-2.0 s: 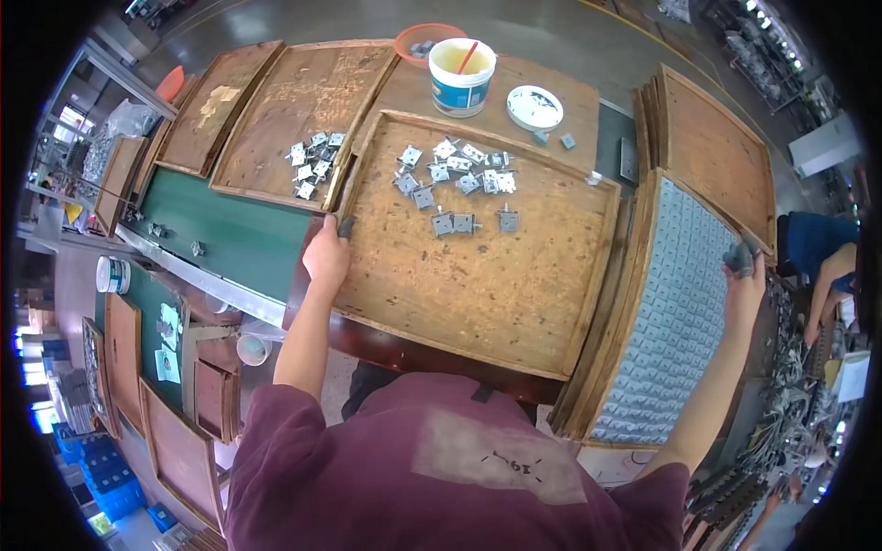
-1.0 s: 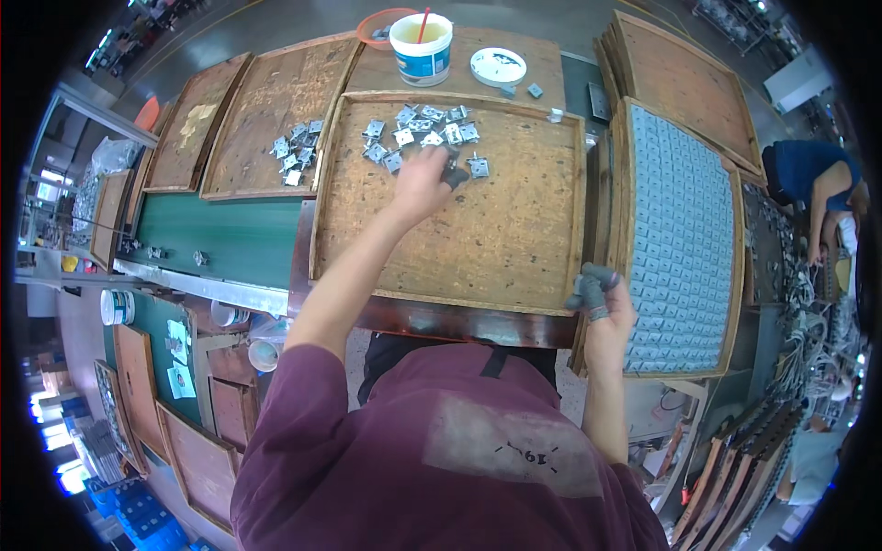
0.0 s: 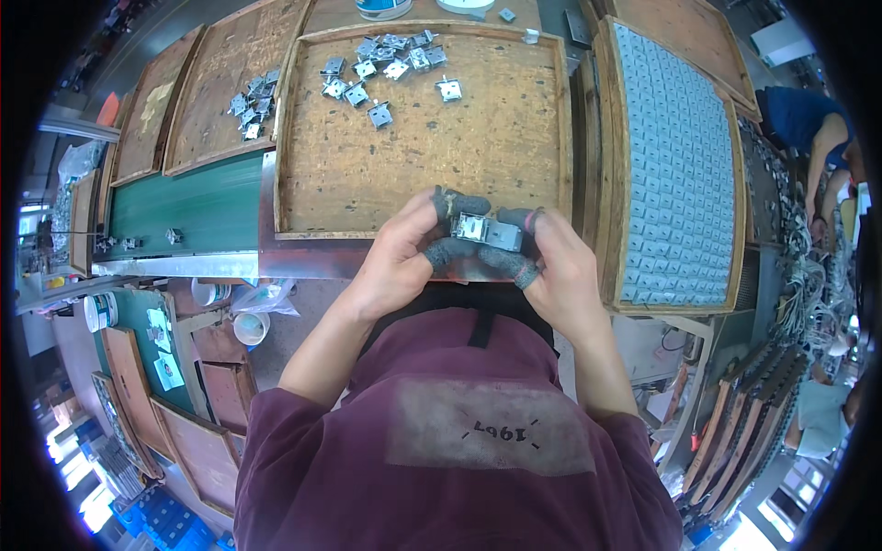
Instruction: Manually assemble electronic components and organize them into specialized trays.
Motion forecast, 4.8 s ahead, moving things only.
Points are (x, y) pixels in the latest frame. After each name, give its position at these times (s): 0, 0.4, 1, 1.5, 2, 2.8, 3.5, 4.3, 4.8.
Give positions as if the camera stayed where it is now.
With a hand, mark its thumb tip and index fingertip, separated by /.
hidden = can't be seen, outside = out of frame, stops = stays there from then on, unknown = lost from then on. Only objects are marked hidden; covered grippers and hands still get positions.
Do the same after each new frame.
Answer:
metal switch body with shaft: (470, 227) (488, 230) (491, 254) (553, 218) (555, 222) (563, 218) stops
metal switch body with shaft: (380, 116) (380, 116) (380, 116) (380, 116) (380, 116) (382, 120) (505, 178) (541, 192) (557, 210)
gray square metal cover: (503, 237) (498, 234) (538, 221) (556, 215) (557, 220) stops
gray square metal cover: hidden hidden hidden hidden hidden (690, 164) (559, 197) (552, 213) (551, 224)
left hand: (463, 244)/(479, 207) (478, 256)/(490, 197) (496, 286)/(506, 219) (533, 229)/(546, 209) (536, 252)/(537, 201) (396, 140)/(385, 124) (490, 206)/(499, 174) (532, 244)/(540, 172) (540, 251)/(560, 198)
right hand: (502, 250)/(514, 219) (508, 240)/(512, 218) (479, 276)/(495, 260) (736, 191)/(729, 190) (711, 101)/(718, 102) (694, 149)/(691, 139) (543, 220)/(559, 190) (528, 232)/(550, 197) (583, 231)/(595, 200)

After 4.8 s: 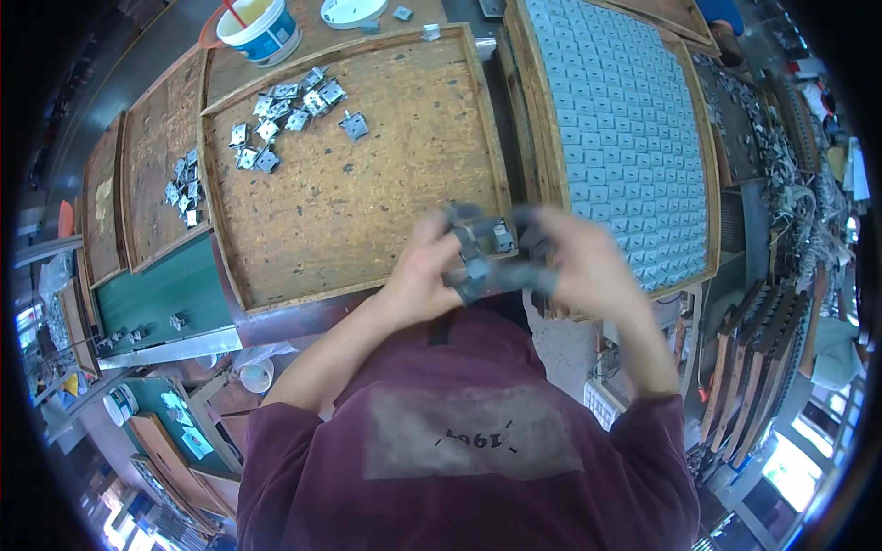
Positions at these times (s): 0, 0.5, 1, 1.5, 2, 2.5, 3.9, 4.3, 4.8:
metal switch body with shaft: (473, 258) (479, 242) stops
metal switch body with shaft: (354, 125) (354, 125) (344, 126) (369, 199) (388, 258) (426, 284) (470, 278) (460, 241) (460, 251)
gray square metal cover: (475, 264) (478, 245) stops
gray square metal cover: hidden hidden (679, 60) (586, 187) (530, 221) (464, 281) (479, 281) (459, 243) (460, 252)
left hand: (479, 280)/(486, 224) (470, 270)/(476, 226) (353, 153)/(341, 141) (379, 182)/(387, 167) (411, 256)/(403, 214) (429, 290)/(439, 248) (487, 300)/(484, 236) (440, 255)/(457, 218) (456, 275)/(450, 240)
right hand: (512, 263)/(524, 218) (681, 63)/(674, 63) (685, 49)/(683, 47) (600, 174)/(593, 158) (528, 223)/(531, 193) (472, 290)/(483, 260) (462, 301)/(480, 271) (682, 151)/(667, 153) (664, 66)/(674, 67)

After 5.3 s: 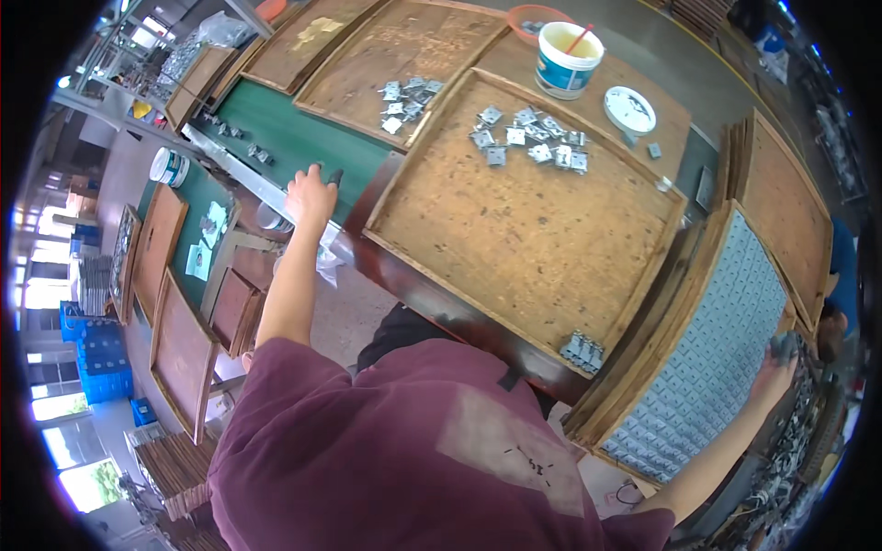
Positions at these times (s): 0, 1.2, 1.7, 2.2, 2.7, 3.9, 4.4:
metal switch body with shaft: (322, 176) (567, 353) (588, 356) (569, 336) (555, 322) (564, 339) (564, 339)
metal switch body with shaft: (496, 156) (496, 156) (496, 156) (496, 156) (496, 156) (500, 191) (544, 280)
gray square metal cover: (780, 349) (584, 370) (572, 350) (564, 335) (557, 324) (564, 340) (564, 340)
gray square metal cover: hidden hidden hidden hidden hidden (740, 367) (639, 346)
left hand: (330, 185)/(320, 168) (543, 356)/(579, 333) (569, 372)/(595, 334) (560, 409)/(578, 386) (529, 321)/(545, 312) (488, 201)/(494, 189) (508, 270)/(535, 249)
right hand: (788, 347)/(792, 336) (574, 377)/(593, 362) (582, 366)/(604, 355) (565, 392)/(581, 385) (769, 398)/(769, 393) (752, 369)/(754, 353) (643, 346)/(649, 329)

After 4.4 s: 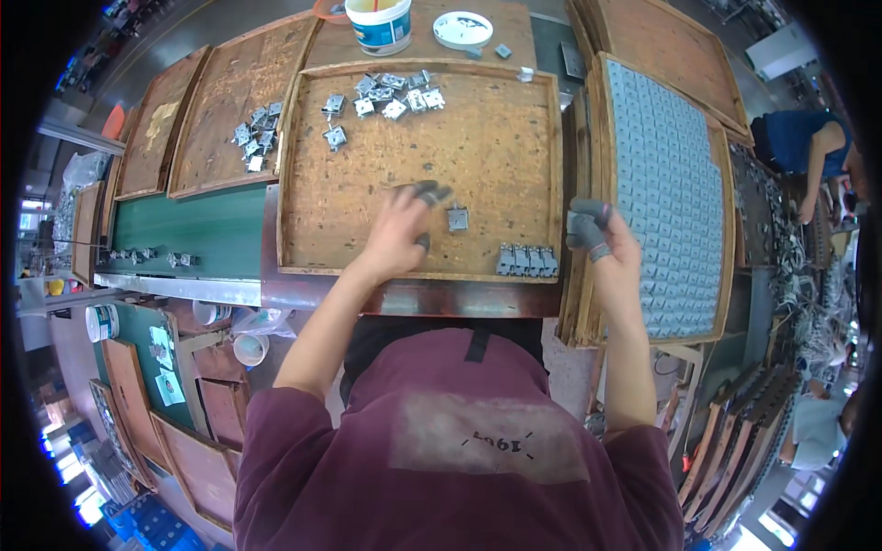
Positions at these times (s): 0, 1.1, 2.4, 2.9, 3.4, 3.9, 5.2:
metal switch body with shaft: (458, 219) (479, 274) (497, 274) (473, 265) (492, 260) stops
metal switch body with shaft: (335, 136) (335, 136) (335, 136) (335, 136) (335, 136) (334, 138) (474, 280)
gray square metal cover: (577, 223) (511, 284) (501, 277) (474, 266) (492, 261) stops
gray square metal cover: hidden hidden hidden hidden (731, 176) (648, 236) (496, 283)
left hand: (420, 230)/(432, 196) (472, 289)/(485, 257) (487, 293)/(507, 251) (448, 280)/(472, 252) (466, 253)/(478, 213) (340, 160)/(342, 151) (457, 290)/(475, 258)
right hand: (583, 222)/(579, 203) (511, 292)/(527, 269) (549, 288)/(562, 261) (719, 174)/(719, 179) (729, 169)/(735, 174) (662, 223)/(652, 208) (500, 292)/(513, 272)

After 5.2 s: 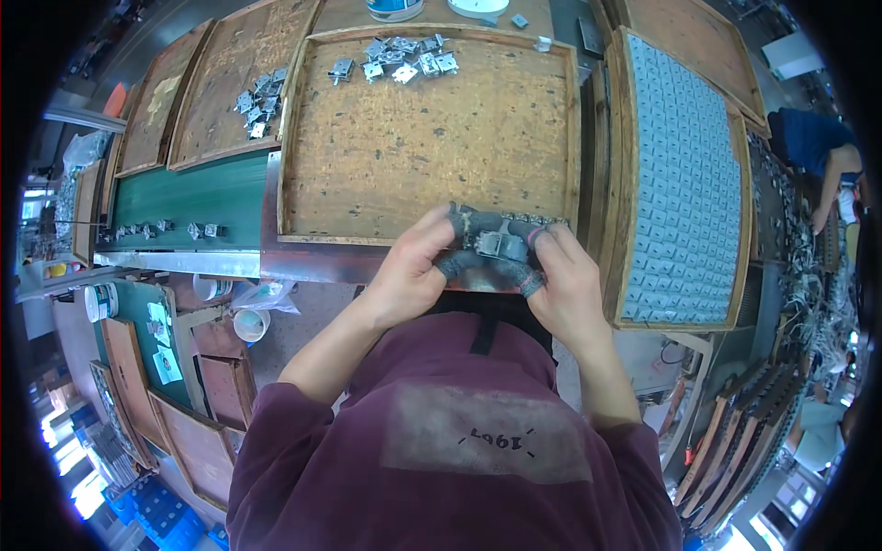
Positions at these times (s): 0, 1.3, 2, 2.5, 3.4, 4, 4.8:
metal switch body with shaft: (489, 244) (544, 270) (472, 226) (491, 230) (491, 230) hidden hidden
metal switch body with shaft: (214, 230) (214, 230) (214, 230) (214, 230) (232, 231) (393, 238) (460, 256)
gray square metal cover: (514, 248) hidden (472, 227) (491, 230) (491, 230) hidden hidden
gray square metal cover: hidden hidden hidden hidden (640, 194) (484, 234) (510, 247)
left hand: (469, 257)/(489, 223) (532, 294)/(551, 227) (453, 239)/(472, 213) (434, 215)/(445, 182) (264, 229)/(255, 210) (426, 254)/(425, 208) (483, 259)/(482, 222)
right hand: (515, 260)/(529, 239) (513, 297)/(536, 271) (740, 191)/(737, 193) (736, 162)/(735, 165) (642, 175)/(637, 161) (476, 254)/(490, 222) (502, 236)/(510, 217)

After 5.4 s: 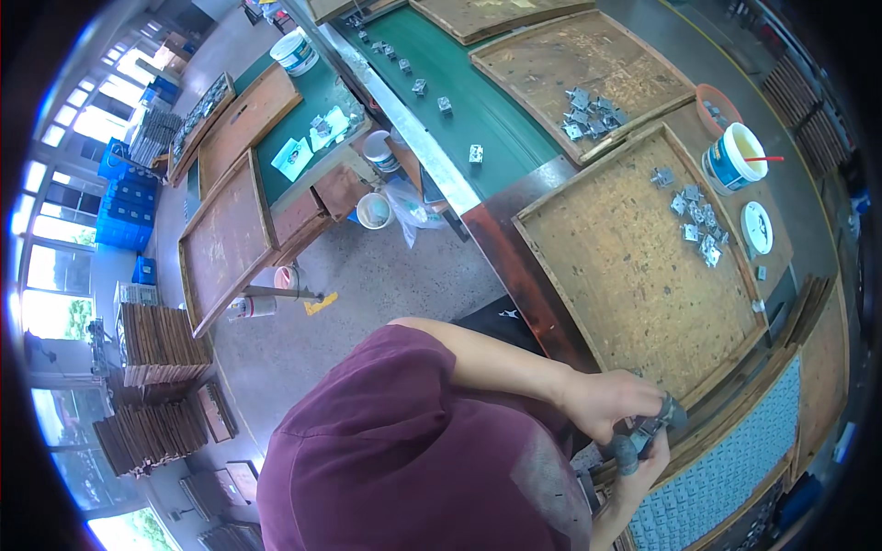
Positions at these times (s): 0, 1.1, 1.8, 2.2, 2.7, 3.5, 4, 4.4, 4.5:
metal switch body with shaft: (648, 430) (645, 415) (645, 414) (655, 413) (631, 383) (597, 346) (612, 370) stops
metal switch body with shaft: (475, 154) (475, 154) (475, 154) (475, 154) (475, 154) (475, 154) (475, 154) (482, 173) (488, 167)
gray square metal cover: (642, 438) (647, 426) (647, 424) hidden hidden (595, 345) (612, 371) stops
left hand: (618, 449)/(637, 426) (625, 414)/(648, 413) (620, 408)/(642, 403) (621, 424)/(645, 404) (609, 459)/(627, 438) (587, 332)/(613, 341) (600, 317)/(622, 308) (476, 175)/(474, 162) (481, 175)/(485, 162)
right hand: (623, 435)/(633, 433) (640, 434)/(655, 430) (639, 431)/(657, 424) (643, 419)/(655, 415) (626, 439)/(643, 423) (740, 501)/(738, 504) (747, 491)/(747, 490) (760, 505)/(767, 495) (756, 500)/(763, 488)

